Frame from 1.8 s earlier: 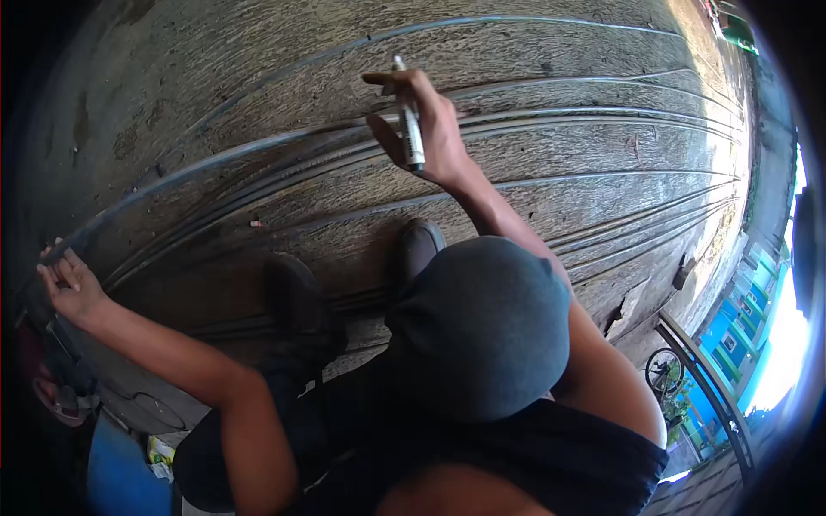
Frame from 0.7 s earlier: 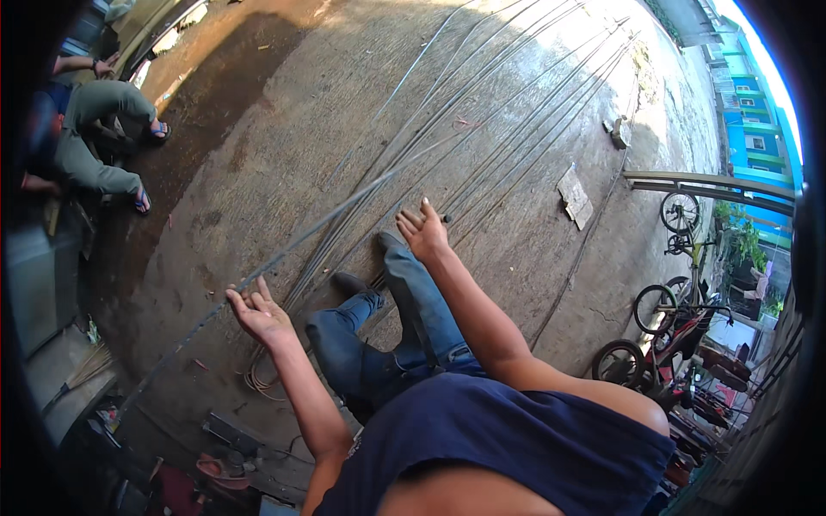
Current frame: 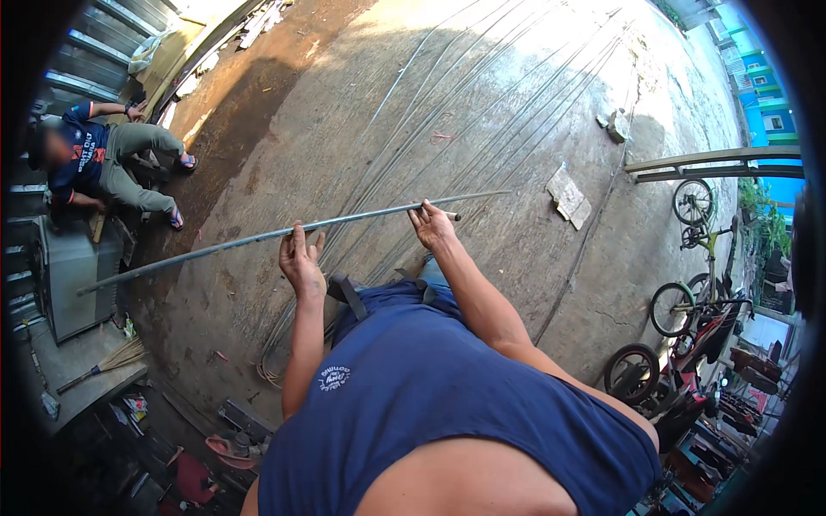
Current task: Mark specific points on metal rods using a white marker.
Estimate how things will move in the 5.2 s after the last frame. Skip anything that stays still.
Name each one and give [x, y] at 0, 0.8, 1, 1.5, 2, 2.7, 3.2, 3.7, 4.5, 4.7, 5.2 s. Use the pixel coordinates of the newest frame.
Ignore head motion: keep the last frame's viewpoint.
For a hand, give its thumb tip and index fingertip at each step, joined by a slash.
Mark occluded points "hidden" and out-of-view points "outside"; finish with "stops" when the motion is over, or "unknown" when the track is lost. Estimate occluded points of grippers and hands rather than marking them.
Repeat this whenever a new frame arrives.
white marker: [449, 215] [595, 104] [614, 85] [623, 45] [632, 16] [648, 8] outside outside outside outside outside
shorter metal rod: [346, 219] [519, 87] [547, 63] [579, 24] outside outside outside outside outside outside outside
left hand: [296, 228]/[301, 224] [403, 90]/[417, 88] [444, 54]/[455, 55] [509, 2]/[516, 5] outside outside outside outside outside outside outside
right hand: [425, 199]/[423, 201] [582, 84]/[582, 85] [603, 71]/[603, 72] [615, 34]/[615, 36] [625, 7]/[625, 9] [643, 2]/[643, 4] outside outside outside outside outside

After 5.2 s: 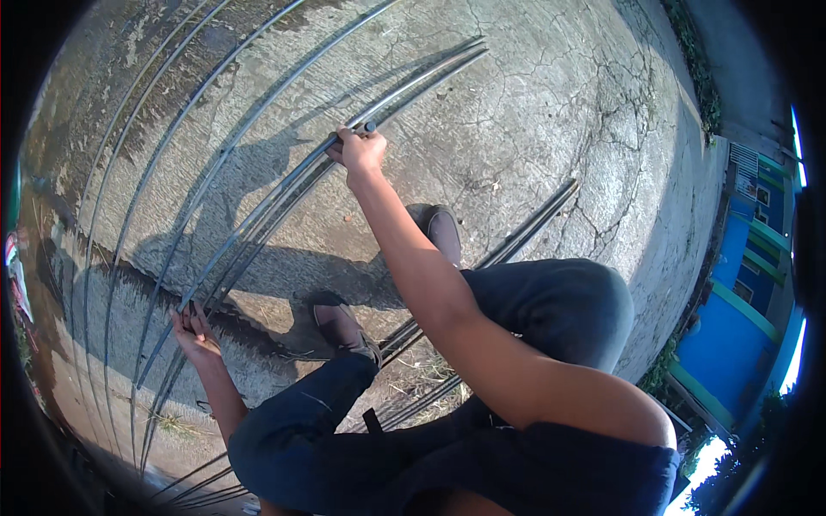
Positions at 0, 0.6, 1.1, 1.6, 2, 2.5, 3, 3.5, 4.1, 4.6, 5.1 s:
white marker: [366, 128] [341, 153] [317, 175] [324, 166] [326, 161] [325, 162] [334, 159] [313, 173] [303, 184] [309, 175] [289, 192]
shorter metal rod: [267, 203] [275, 205] [272, 204] [274, 200] [277, 193] [276, 196] [267, 212] [249, 234] [240, 245] stops
long metal rod: hidden hidden hidden hidden hidden hidden [236, 250] [236, 250] [236, 250] [212, 279] [222, 270]
left hand: [170, 311]/[185, 307] [193, 300]/[203, 290] [198, 293]/[204, 286] [200, 287]/[206, 280] [201, 284]/[205, 277] [199, 286]/[202, 281] [206, 282]/[212, 279] [214, 275]/[222, 272] [213, 283]/[221, 284] [216, 302]/[210, 305] [206, 306]/[199, 311]
right hand: [340, 125]/[344, 128] [338, 149]/[338, 128] [313, 179]/[303, 157] [318, 171]/[310, 145] [318, 172]/[314, 141] [315, 172]/[312, 144] [322, 168]/[317, 142] [303, 181]/[287, 160] [296, 185]/[277, 175] [303, 180]/[287, 165] [296, 190]/[282, 175]

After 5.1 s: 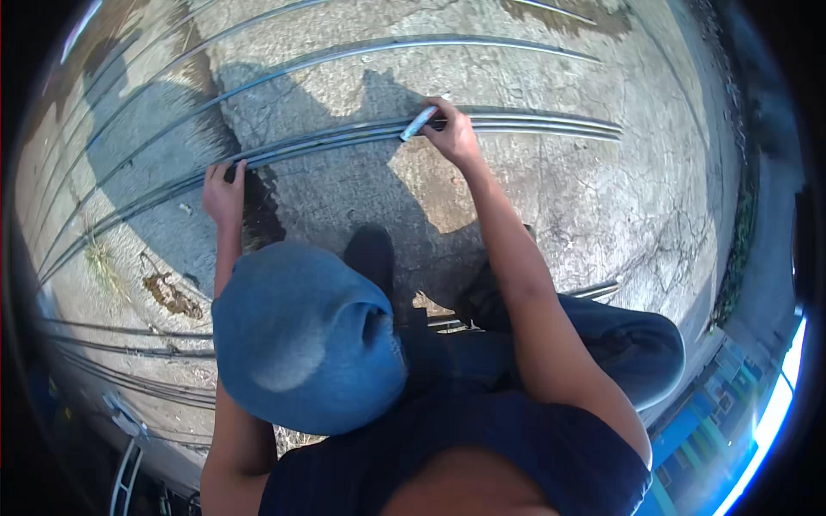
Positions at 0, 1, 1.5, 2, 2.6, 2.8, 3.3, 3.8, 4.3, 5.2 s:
white marker: [418, 123] [430, 116] [447, 116] [386, 121] [267, 159] [249, 175] [218, 177] [219, 179] [223, 181] [223, 169]
shorter metal rod: [329, 134] [358, 124] [333, 131] [309, 139] [251, 156] [239, 158] [222, 176] [226, 172] [220, 172] [208, 171]
long metal rod: [252, 165] [238, 162] [254, 163] [239, 159] [216, 168] [212, 176] [207, 210] [206, 217] [194, 206] [171, 193]
left hand: [242, 162]/[229, 162] [232, 160]/[225, 154] [238, 164]/[237, 155] [244, 162]/[243, 153] [205, 164]/[200, 158] [149, 189]/[143, 181] [158, 200]/[148, 196] [163, 205]/[157, 197] [168, 200]/[159, 192] [184, 185]/[180, 176]
right hand: [425, 126]/[425, 103] [436, 122]/[436, 102] [447, 121]/[451, 100] [389, 125]/[386, 102] [273, 150]/[261, 141] [255, 166]/[240, 158] [224, 173]/[208, 163] [227, 175]/[210, 168] [229, 180]/[214, 169] [229, 164]/[216, 152]

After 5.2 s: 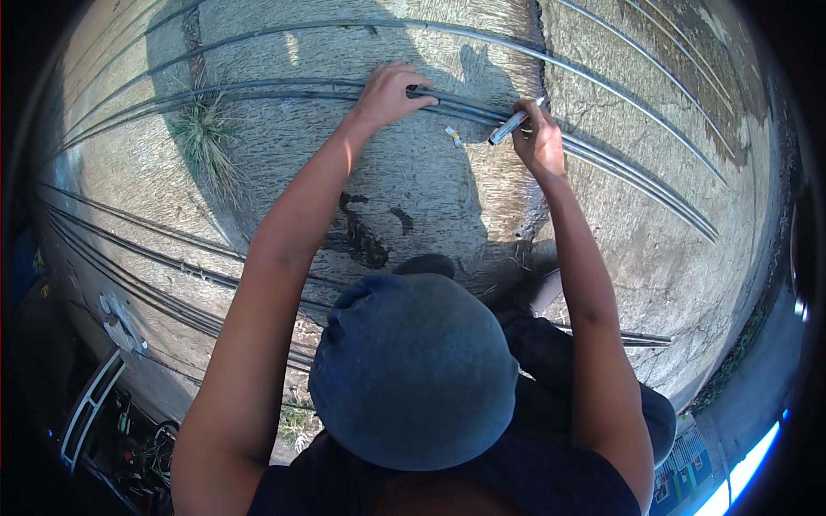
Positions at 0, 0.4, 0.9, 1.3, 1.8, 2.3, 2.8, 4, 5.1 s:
white marker: [512, 124] [511, 125] [508, 124] [510, 127] [510, 127] [502, 81] [484, 77] stops
long metal rod: [361, 97] [373, 100] [375, 102] [375, 131] [361, 128] stops
left hand: [433, 104]/[426, 89] [435, 100]/[428, 88] [426, 115]/[420, 109] [421, 133]/[415, 127] [440, 107]/[435, 91] stops
right hand: [520, 123]/[519, 104] [521, 123]/[517, 105] [517, 124]/[510, 104] [518, 127]/[511, 106] [520, 127]/[512, 107] [476, 80]/[468, 80] [455, 88]/[456, 88] stops

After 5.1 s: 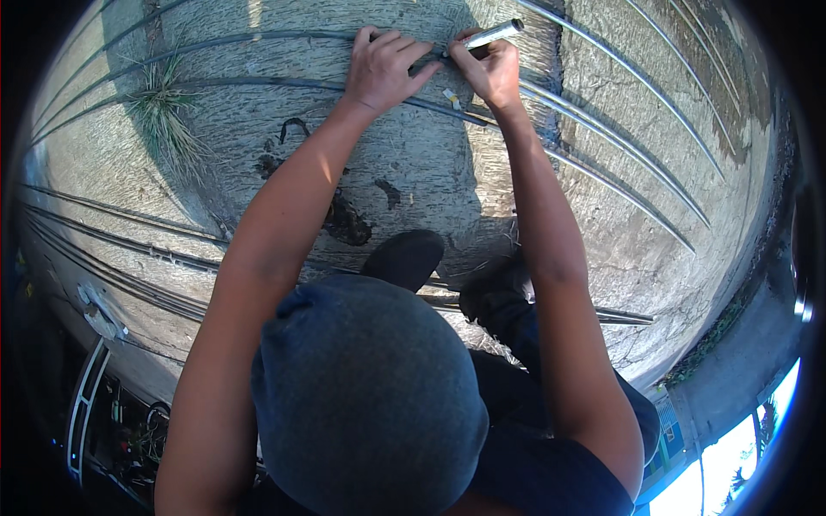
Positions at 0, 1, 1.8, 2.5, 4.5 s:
white marker: [488, 36] [491, 37] [493, 37] [511, 109] [487, 92]
shorter metal rod: [497, 75] [497, 75] [498, 76] [504, 80] [411, 54]
left hand: [436, 65]/[426, 49] [436, 65]/[425, 48] [437, 65]/[426, 49] [435, 64]/[424, 47] [306, 66]/[313, 43]
right hand: [453, 47]/[454, 46] [454, 44]/[456, 45] [452, 45]/[454, 45] [504, 103]/[509, 73] [492, 91]/[494, 71]

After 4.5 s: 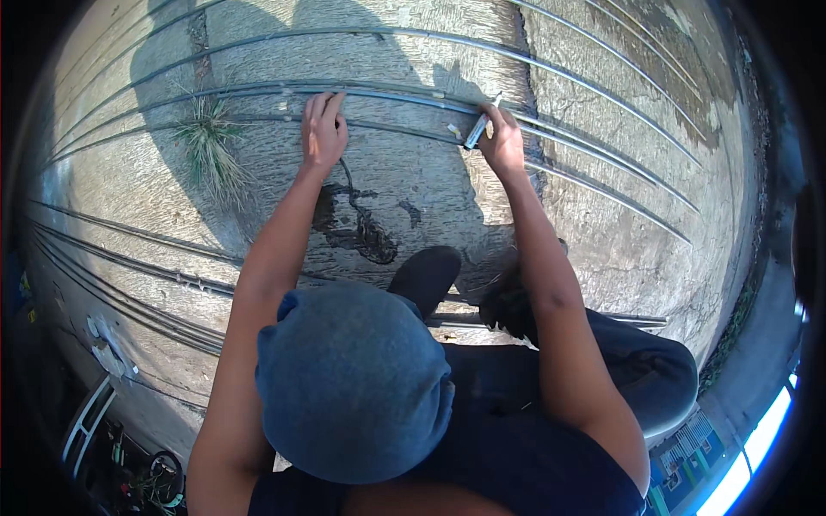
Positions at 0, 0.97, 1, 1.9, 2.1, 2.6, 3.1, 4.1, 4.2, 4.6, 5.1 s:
white marker: [480, 126] [414, 112] [428, 112] [412, 107] [527, 117] [541, 153] [455, 110] [470, 117] [470, 115] [450, 111] [445, 112]
shorter metal rod: [419, 101] [348, 97] [350, 98] [344, 102] [358, 104] [360, 104] [350, 106] [363, 93] stops
left hand: [337, 112]/[343, 93] [288, 107]/[286, 101] [288, 109]/[286, 103] [295, 107]/[293, 100] [310, 106]/[309, 98] [328, 106]/[327, 98] [286, 107]/[279, 101] [333, 97]/[332, 90] [332, 97]/[332, 90] [307, 95]/[309, 88] [358, 96]/[358, 89]
right hand: [483, 125]/[483, 108] [415, 110]/[413, 92] [426, 115]/[424, 94] [412, 103]/[414, 87] [527, 115]/[537, 101] [543, 149]/[547, 134] [456, 106]/[461, 91] [472, 119]/[480, 105] [474, 116]/[481, 102] [453, 110]/[458, 98] [446, 107]/[450, 97]

